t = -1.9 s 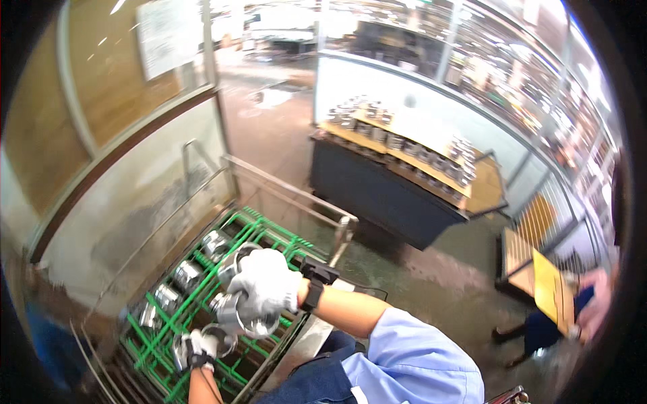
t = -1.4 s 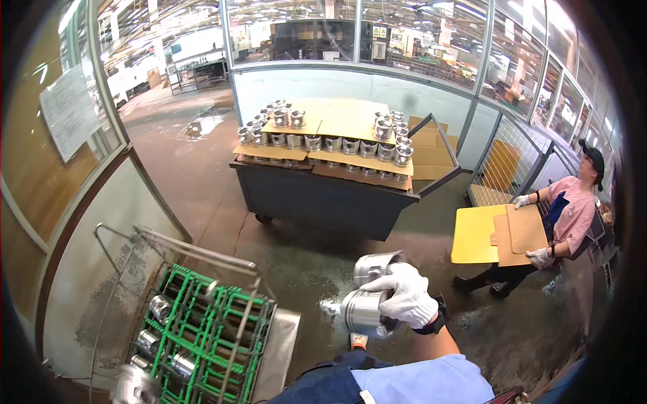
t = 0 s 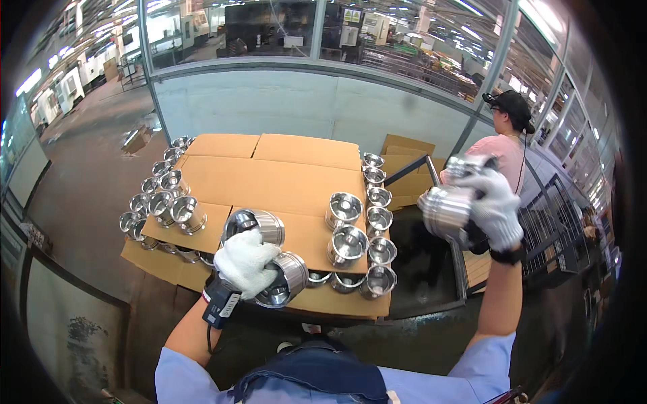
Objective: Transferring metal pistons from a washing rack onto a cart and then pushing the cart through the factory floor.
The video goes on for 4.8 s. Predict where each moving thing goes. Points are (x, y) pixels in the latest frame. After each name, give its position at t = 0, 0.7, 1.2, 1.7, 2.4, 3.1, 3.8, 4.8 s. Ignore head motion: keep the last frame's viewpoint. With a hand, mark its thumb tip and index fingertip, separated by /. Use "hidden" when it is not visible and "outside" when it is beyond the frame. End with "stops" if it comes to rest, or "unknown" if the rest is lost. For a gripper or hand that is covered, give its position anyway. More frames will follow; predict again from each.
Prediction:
pair of metal pistons: (457, 195) (344, 167) (345, 166) (345, 166) (345, 166) hidden hidden hidden
pair of metal pistons: (266, 256) (303, 206) (316, 211) (315, 217) (306, 255) hidden hidden hidden
left hand: (269, 266)/(273, 255) (297, 241)/(301, 232) (308, 238)/(311, 234) (317, 234)/(318, 226) (271, 399)/(266, 393) unknown
right hand: (456, 194)/(457, 182) (344, 177)/(335, 163) (347, 236)/(344, 233) (341, 230)/(331, 219) (378, 296)/(359, 291) unknown

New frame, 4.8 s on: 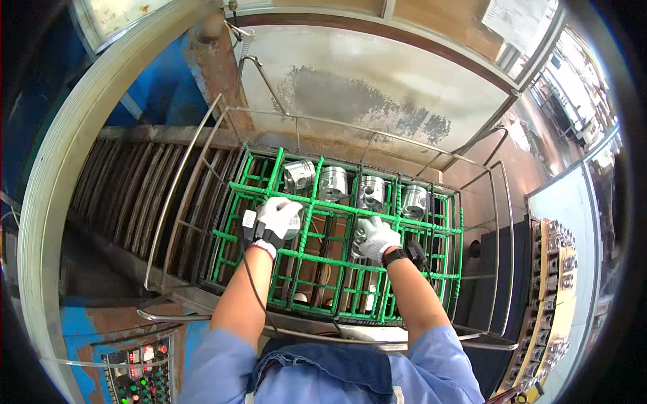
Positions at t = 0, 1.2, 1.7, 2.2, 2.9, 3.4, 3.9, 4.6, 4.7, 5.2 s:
metal piston: (288, 222) (251, 251) (251, 246) (255, 244) (257, 243) (257, 231) (297, 211) (551, 335) (556, 335) (573, 311)
metal piston: (364, 240) (296, 264) (295, 262) (298, 262) (302, 259) (300, 244) (385, 294) (522, 354) (531, 353) (555, 327)
metal piston: (333, 183) (327, 181) (350, 245) (350, 274) (350, 274) (344, 272) outside outside outside outside
metal piston: (298, 175) (298, 175) (298, 175) (298, 175) (308, 181) (356, 230) (522, 373) outside outside hidden
left hand: (298, 206)/(290, 205) (286, 255)/(274, 254) (282, 254)/(271, 255) (287, 252)/(279, 250) (288, 249)/(277, 248) (287, 233)/(277, 232) (283, 201)/(293, 195) (533, 352)/(542, 341) (545, 347)/(553, 338) (563, 322)/(565, 322)
right hand: (361, 246)/(361, 225) (324, 184)/(327, 174) (354, 242)/(346, 229) (309, 177)/(303, 169) (309, 226)/(318, 204) (341, 265)/(356, 252) outside/(485, 391) outside outside unknown

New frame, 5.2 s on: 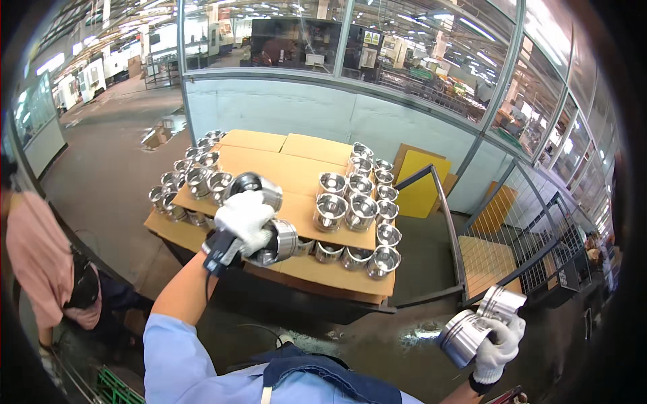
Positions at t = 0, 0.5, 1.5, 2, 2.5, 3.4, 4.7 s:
metal piston: (253, 194) (294, 183) (301, 194) stops
metal piston: (271, 242) (287, 219) (298, 212) stops
metal piston: (465, 338) (411, 185) (329, 162) hidden hidden hidden hidden
metal piston: (500, 305) (423, 147) (332, 142) hidden hidden hidden hidden
left hand: (263, 227)/(268, 219) (302, 201)/(303, 202) (282, 205)/(287, 192) outside unknown
right hand: (479, 334)/(484, 325) (423, 172)/(420, 162) (336, 149)/(331, 131) (346, 229)/(322, 210) outside unknown

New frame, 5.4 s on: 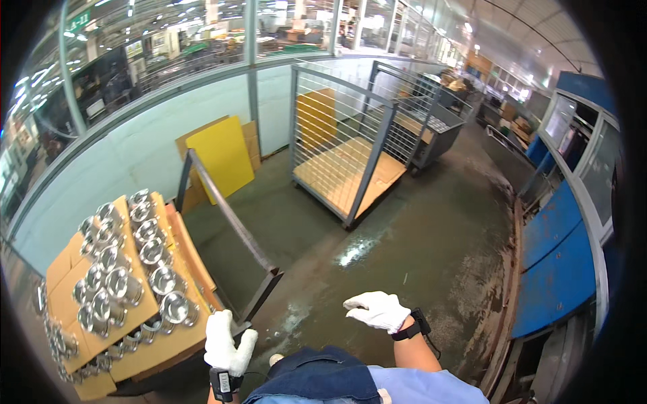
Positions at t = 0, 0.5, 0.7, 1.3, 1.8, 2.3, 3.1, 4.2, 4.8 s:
left hand: (251, 335)/(230, 318) (266, 282)/(243, 272) (263, 281)/(242, 277) (278, 280)/(258, 282) (268, 261)/(260, 278) (222, 229)/(233, 235) (223, 221)/(226, 229) (227, 224)/(230, 235) (233, 217)/(233, 228)
right hand: (349, 314)/(348, 305) (379, 250)/(378, 250) (377, 225)/(375, 225) (302, 184)/(298, 184) (232, 176)/(222, 171) (184, 176)/(186, 176) (192, 166)/(190, 165) (190, 155)/(190, 160) (191, 145)/(189, 156)

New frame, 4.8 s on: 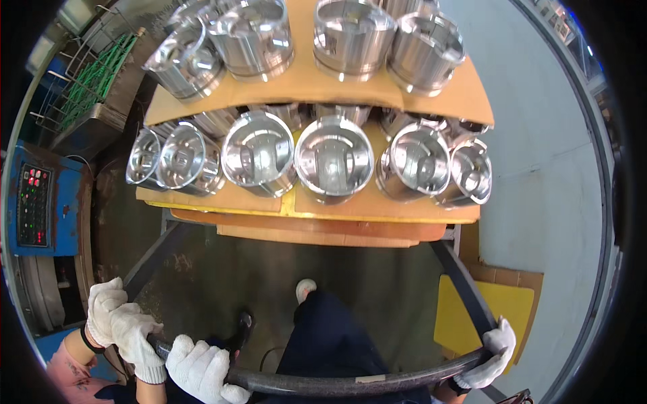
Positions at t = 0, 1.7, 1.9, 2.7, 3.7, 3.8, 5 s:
left hand: (232, 368)/(226, 350) (228, 337)/(228, 330) (275, 323)/(284, 307) (232, 303)/(225, 292) (252, 315)/(247, 322) (252, 314)/(245, 319) (247, 302)/(240, 303)
right hand: (506, 354)/(499, 329) (460, 344)/(452, 338) (456, 336)/(442, 343) (469, 302)/(457, 304) (464, 288)/(468, 292) (457, 292)/(464, 292) (442, 302)/(452, 295)

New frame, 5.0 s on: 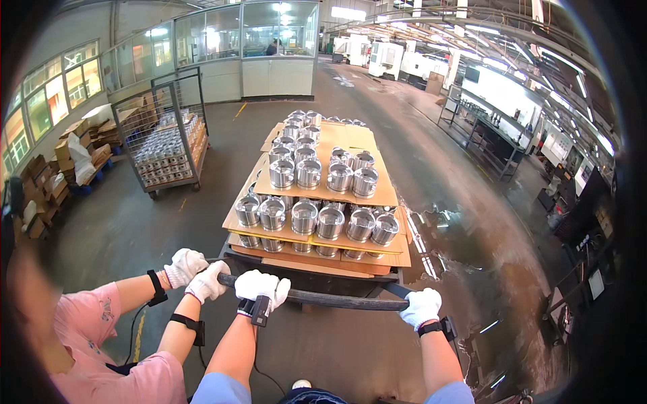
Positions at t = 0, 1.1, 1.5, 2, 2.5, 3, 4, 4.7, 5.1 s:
left hand: (282, 281)/(273, 291) (267, 278)/(260, 284) (276, 277)/(264, 285) (268, 276)/(261, 281) (275, 270)/(263, 277) (281, 270)/(271, 277) (293, 276)/(279, 285) (290, 271)/(276, 281) (301, 267)/(291, 278)
right hand: (403, 309)/(410, 307) (395, 311)/(399, 309) (397, 312)/(401, 309) (393, 310)/(398, 309) (396, 305)/(399, 301) (401, 303)/(406, 298) (400, 299)/(403, 291) (396, 289)/(399, 282) (398, 274)/(401, 270)

